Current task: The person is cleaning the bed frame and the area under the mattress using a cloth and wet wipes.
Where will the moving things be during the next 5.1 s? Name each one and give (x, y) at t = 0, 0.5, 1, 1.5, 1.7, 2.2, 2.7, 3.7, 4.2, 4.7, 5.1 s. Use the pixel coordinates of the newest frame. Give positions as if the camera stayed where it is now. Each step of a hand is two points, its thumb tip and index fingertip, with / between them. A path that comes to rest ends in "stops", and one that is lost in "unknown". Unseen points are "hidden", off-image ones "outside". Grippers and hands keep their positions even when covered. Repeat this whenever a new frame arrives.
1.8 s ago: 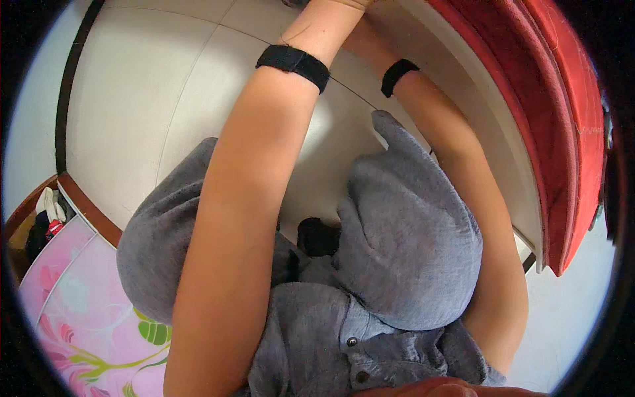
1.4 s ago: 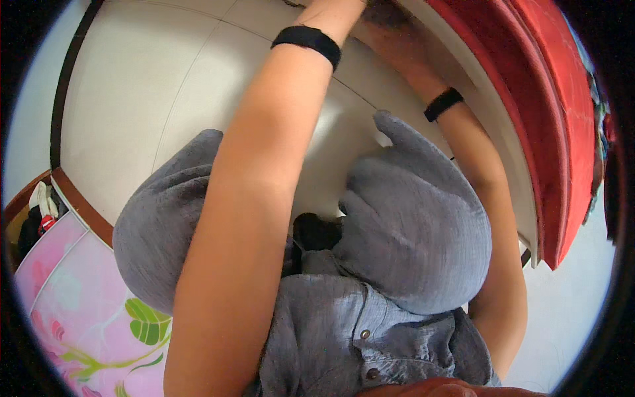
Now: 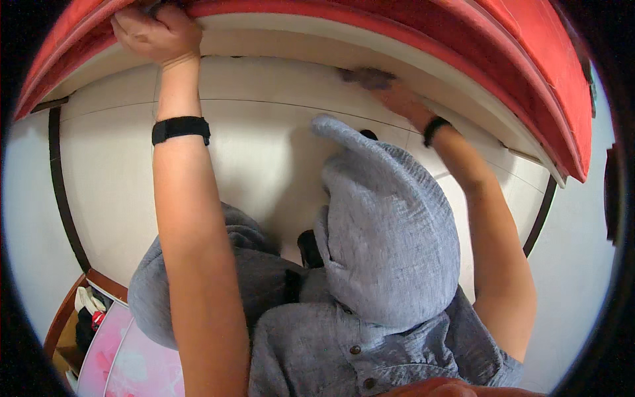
gray-brown cleaning cloth: (367, 76) (477, 121) (440, 110) (492, 122) (511, 138) (403, 81) (500, 134) (487, 132) (420, 68) (440, 71) (441, 70)
white wet wipe: (152, 9) (141, 5) outside (140, 4) (153, 2) (151, 5) (142, 8) outside (309, 12) (207, 29) (212, 12)
left hand: outside outside outside outside outside outside outside outside/(157, 1) (295, 20)/(278, 4) (209, 29)/(199, 35) (198, 15)/(199, 14)
right hand: (377, 88)/(368, 82) (480, 131)/(474, 122) (446, 98)/(439, 90) (518, 127)/(513, 110) (533, 137)/(529, 122) (419, 90)/(422, 86) (532, 139)/(525, 112) (499, 148)/(497, 134) (445, 68)/(435, 54) (461, 77)/(459, 66) (465, 71)/(464, 65)

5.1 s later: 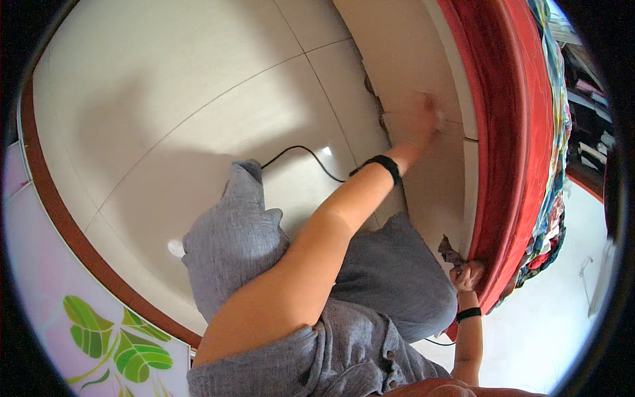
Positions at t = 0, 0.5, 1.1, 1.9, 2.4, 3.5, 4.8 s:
white wet wipe: (439, 121) (435, 76) (363, 50) (373, 42) (371, 27) (416, 51) (393, 91)
left hand: (433, 106)/(431, 102) (449, 74)/(445, 69) (367, 52)/(361, 50) (375, 41)/(364, 34) (377, 27)/(360, 16) (461, 67)/(452, 35) (421, 114)/(401, 96)

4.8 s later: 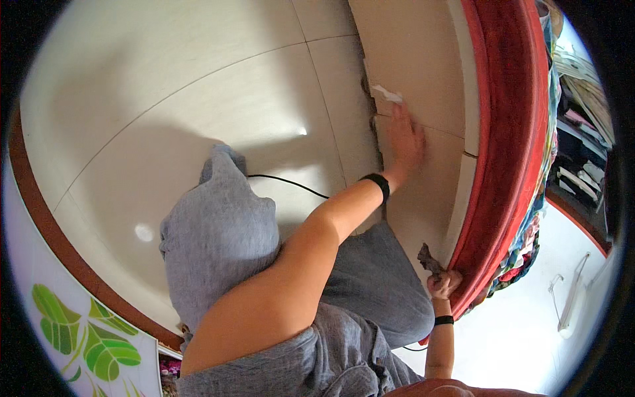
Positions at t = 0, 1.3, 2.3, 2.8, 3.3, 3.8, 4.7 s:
gray-brown cleaning cloth: (432, 262) (427, 263) (426, 254) (425, 252) (425, 255) (420, 251) (432, 252)
white wet wipe: (390, 95) hidden (448, 211) (450, 199) (395, 121) (340, 65) outside
left hand: (415, 121)/(398, 101) (464, 22)/(457, 10) (452, 212)/(456, 204) (447, 201)/(456, 198) (462, 119)/(453, 94) (353, 64)/(351, 59) outside
right hand: (434, 272)/(441, 272) (432, 273)/(439, 273) (430, 265)/(439, 262) (427, 263)/(437, 259) (428, 267)/(437, 263) (429, 263)/(434, 263) (432, 255)/(444, 253)

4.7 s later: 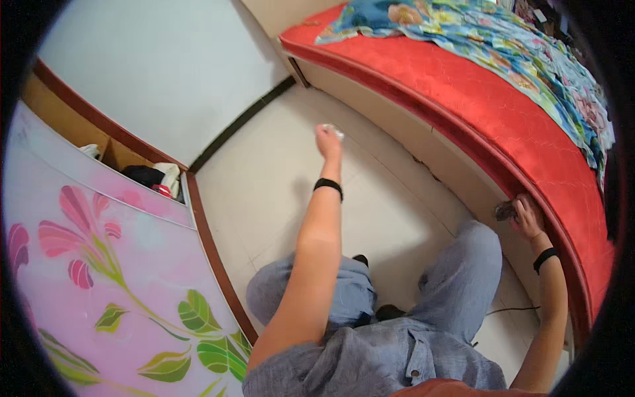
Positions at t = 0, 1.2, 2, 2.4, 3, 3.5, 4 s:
gray-brown cleaning cloth: (505, 210) (520, 225) (469, 184) (429, 136) (443, 145) (428, 147) (366, 97)
white wet wipe: (334, 132) (233, 132) (218, 96) (229, 108) (238, 67) (224, 78) (234, 75)
left hand: (324, 126)/(323, 128) (226, 124)/(228, 126) (212, 85)/(210, 86) (225, 96)/(226, 98) (236, 58)/(237, 59) (220, 71)/(219, 73) (231, 68)/(231, 71)
right hand: (511, 215)/(513, 201) (532, 226)/(532, 203) (482, 185)/(481, 173) (442, 142)/(433, 134) (452, 152)/(446, 141) (433, 149)/(431, 143) (377, 100)/(375, 95)

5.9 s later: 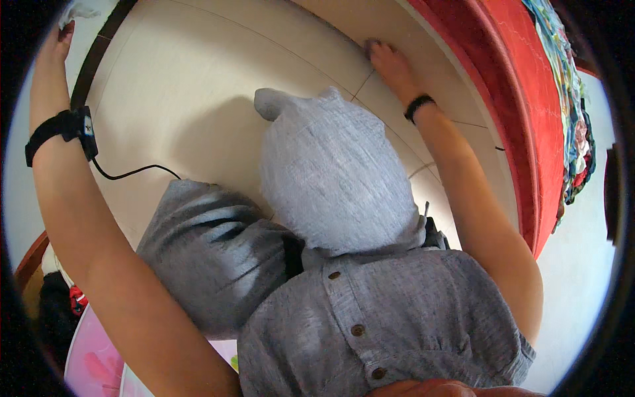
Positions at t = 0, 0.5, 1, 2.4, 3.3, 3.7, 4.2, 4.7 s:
gray-brown cleaning cloth: (371, 49) (396, 87) (389, 49) (497, 97) (525, 109) (529, 111) (536, 118) (540, 127)
white wet wipe: hidden hidden hidden (147, 3) outside outside outside hidden
right hand: (381, 57)/(375, 47) (412, 97)/(400, 85) (408, 65)/(395, 52) (518, 147)/(525, 133) (530, 111)/(534, 83) (527, 114)/(536, 89) (534, 123)/(539, 96) (531, 131)/(542, 101)

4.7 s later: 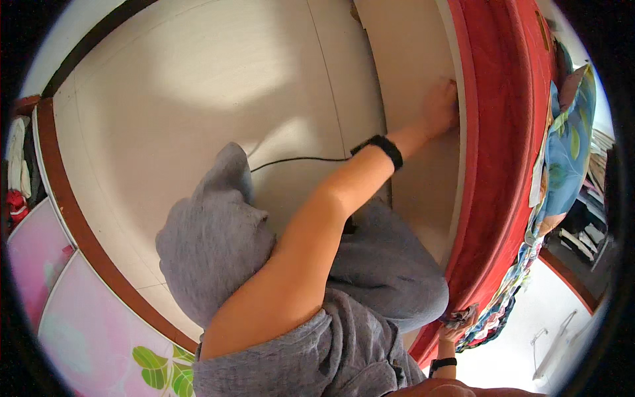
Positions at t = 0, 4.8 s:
left hand: (453, 95)/(450, 78) outside

